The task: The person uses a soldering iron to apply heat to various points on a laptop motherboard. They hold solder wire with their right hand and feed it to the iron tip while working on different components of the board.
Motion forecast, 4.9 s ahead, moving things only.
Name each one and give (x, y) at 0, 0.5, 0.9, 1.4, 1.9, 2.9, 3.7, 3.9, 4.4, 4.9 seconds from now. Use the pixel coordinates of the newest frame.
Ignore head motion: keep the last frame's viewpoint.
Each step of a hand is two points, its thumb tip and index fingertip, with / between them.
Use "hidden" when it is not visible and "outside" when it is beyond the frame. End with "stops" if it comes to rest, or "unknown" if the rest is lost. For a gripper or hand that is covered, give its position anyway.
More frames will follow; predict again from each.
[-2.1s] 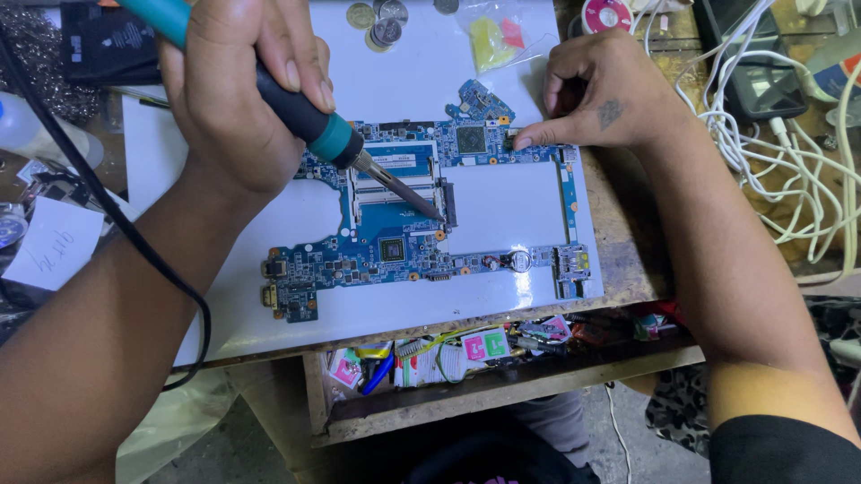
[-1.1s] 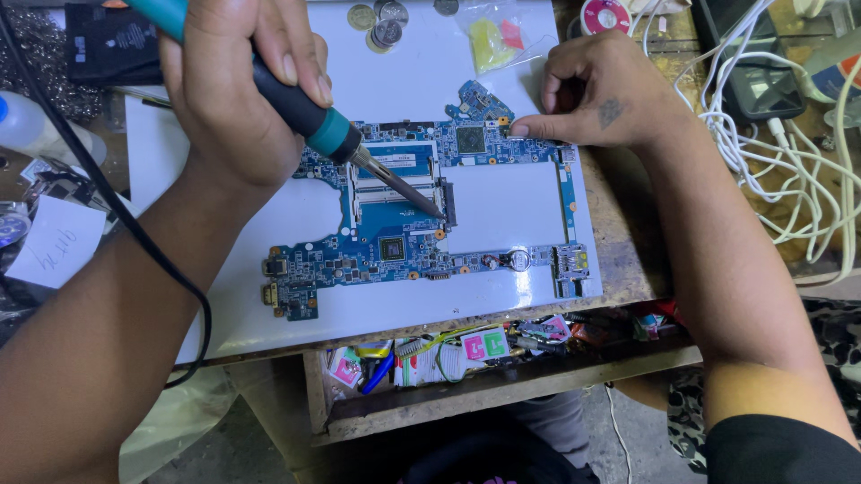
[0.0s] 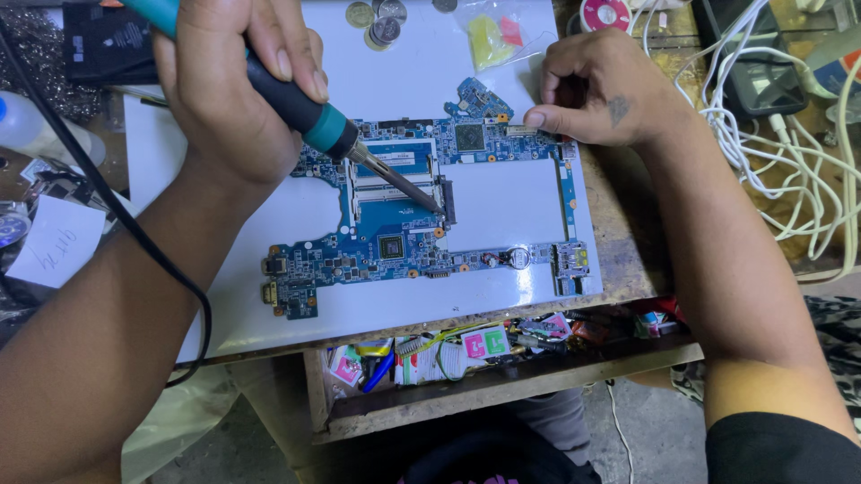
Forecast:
left hand: outside/(267, 75) outside/(265, 82) outside/(259, 82) outside/(268, 80) outside/(271, 81) outside/(275, 77) outside/(274, 77) outside/(276, 75) outside/(281, 62) outside/(263, 69)
right hand: (529, 128)/(560, 110) (527, 132)/(557, 109) (526, 140)/(559, 111) (529, 112)/(557, 100) (527, 91)/(557, 95) (530, 67)/(562, 93) (530, 61)/(562, 90) (526, 68)/(554, 93) (530, 53)/(562, 90) (529, 36)/(557, 75)

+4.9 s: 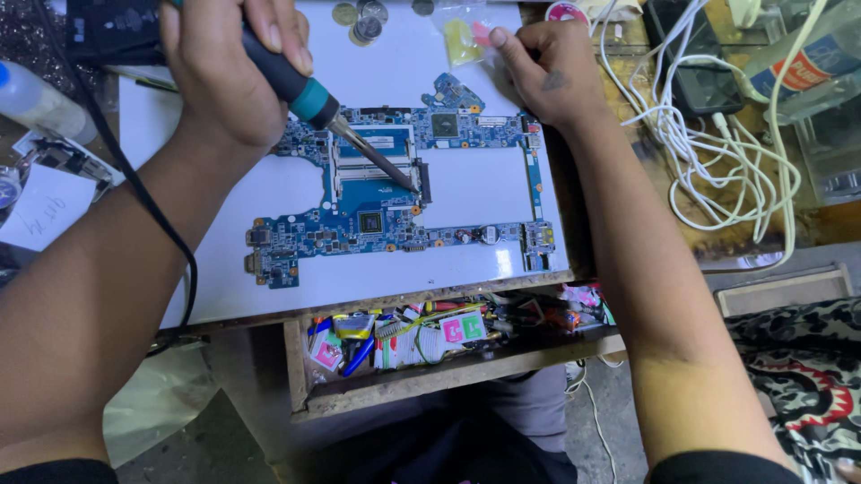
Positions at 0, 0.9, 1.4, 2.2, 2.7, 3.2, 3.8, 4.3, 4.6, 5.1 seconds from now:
teal and black soldering iron: (284, 78) (282, 77) (282, 78) (283, 76) (285, 78) (286, 78) (284, 77) (288, 79) (279, 50) (204, 157)
left hand: outside/(255, 50) outside/(258, 43) outside/(258, 48) outside/(260, 42) outside/(262, 45) outside/(262, 47) outside/(261, 43) outside/(266, 48) outside/(256, 11) (106, 115)/(172, 141)
right hand: (493, 33)/(521, 69) (489, 62)/(511, 70) (489, 64)/(512, 70) (490, 62)/(510, 69) (490, 61)/(511, 69) (491, 60)/(510, 69) (491, 61)/(512, 70) (491, 62)/(512, 73) (495, 61)/(514, 73) (489, 53)/(515, 75)

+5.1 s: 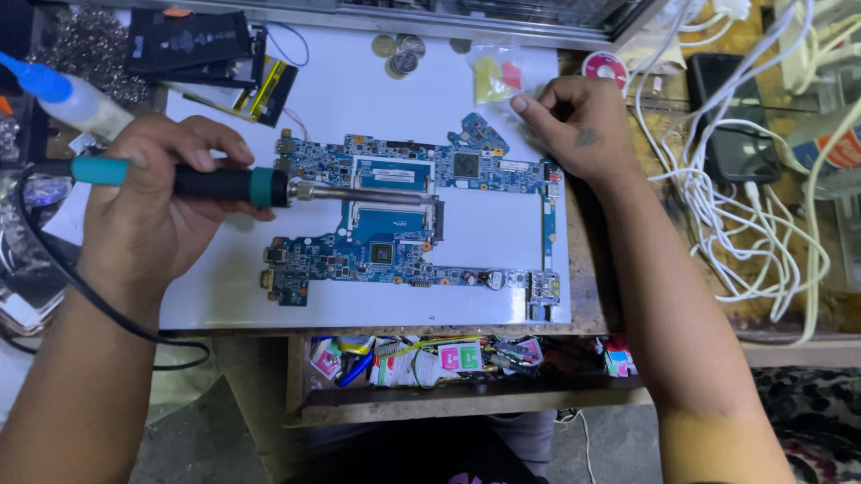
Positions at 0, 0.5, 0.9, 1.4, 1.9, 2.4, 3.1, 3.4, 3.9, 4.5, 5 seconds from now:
teal and black soldering iron: (226, 184) (216, 161) (236, 189) (252, 213) (250, 210) (257, 212) stops
left hand: (142, 145)/(199, 165) (129, 117)/(184, 155) (157, 142)/(206, 192) (190, 170)/(220, 219) (195, 172)/(222, 219) (208, 173)/(227, 220) (204, 174)/(226, 220) (205, 174)/(225, 228) (202, 175)/(223, 231) (199, 167)/(224, 219) (202, 169)/(223, 220)
right hand: (518, 102)/(541, 126) (506, 97)/(534, 113) (502, 81)/(524, 98) (500, 87)/(515, 99) stops

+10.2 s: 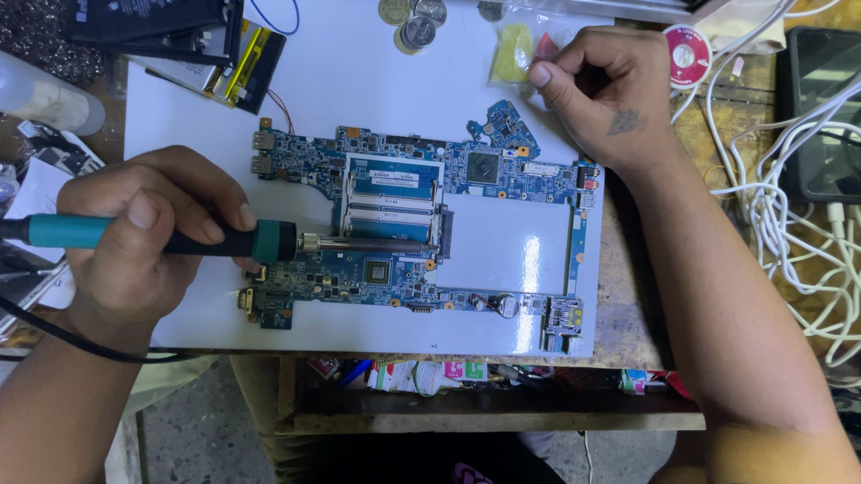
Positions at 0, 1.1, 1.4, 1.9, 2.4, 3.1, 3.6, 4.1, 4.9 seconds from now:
teal and black soldering iron: (231, 241) (231, 242) (230, 242) (223, 237) (199, 182) (232, 142) (240, 135) (248, 137) (249, 138)
left hand: (156, 196)/(199, 239) (157, 198)/(200, 246) (155, 199)/(200, 241) (140, 192)/(189, 230) (52, 94)/(155, 153) (50, 16)/(190, 128) (90, 8)/(210, 117) (114, 16)/(216, 123) (130, 9)/(218, 122)

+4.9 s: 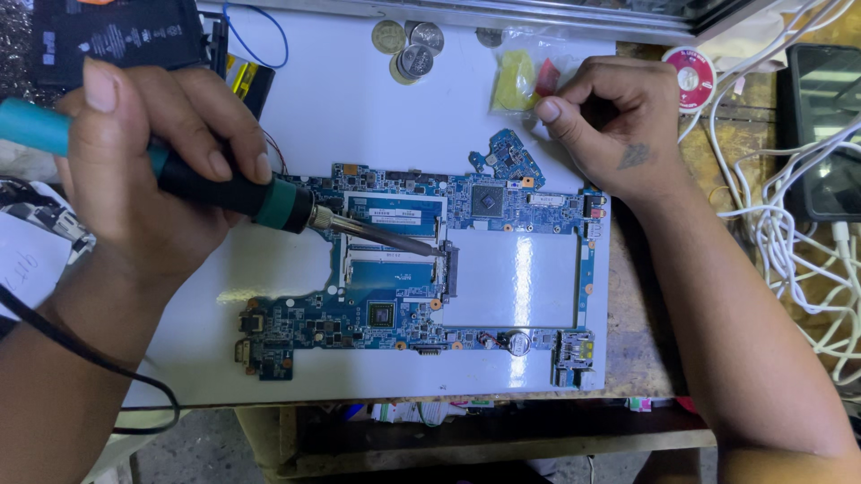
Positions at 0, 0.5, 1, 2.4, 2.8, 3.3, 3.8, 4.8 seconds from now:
teal and black soldering iron: (238, 191) (239, 191) (120, 134) (252, 208) (246, 216) (255, 222) (254, 222) (245, 214)
left hand: (106, 72)/(205, 173) (111, 73)/(211, 172) outside/(61, 101) (119, 104)/(223, 184) (106, 119)/(211, 198) (124, 132)/(216, 198) (120, 138)/(213, 202) (104, 113)/(203, 194)

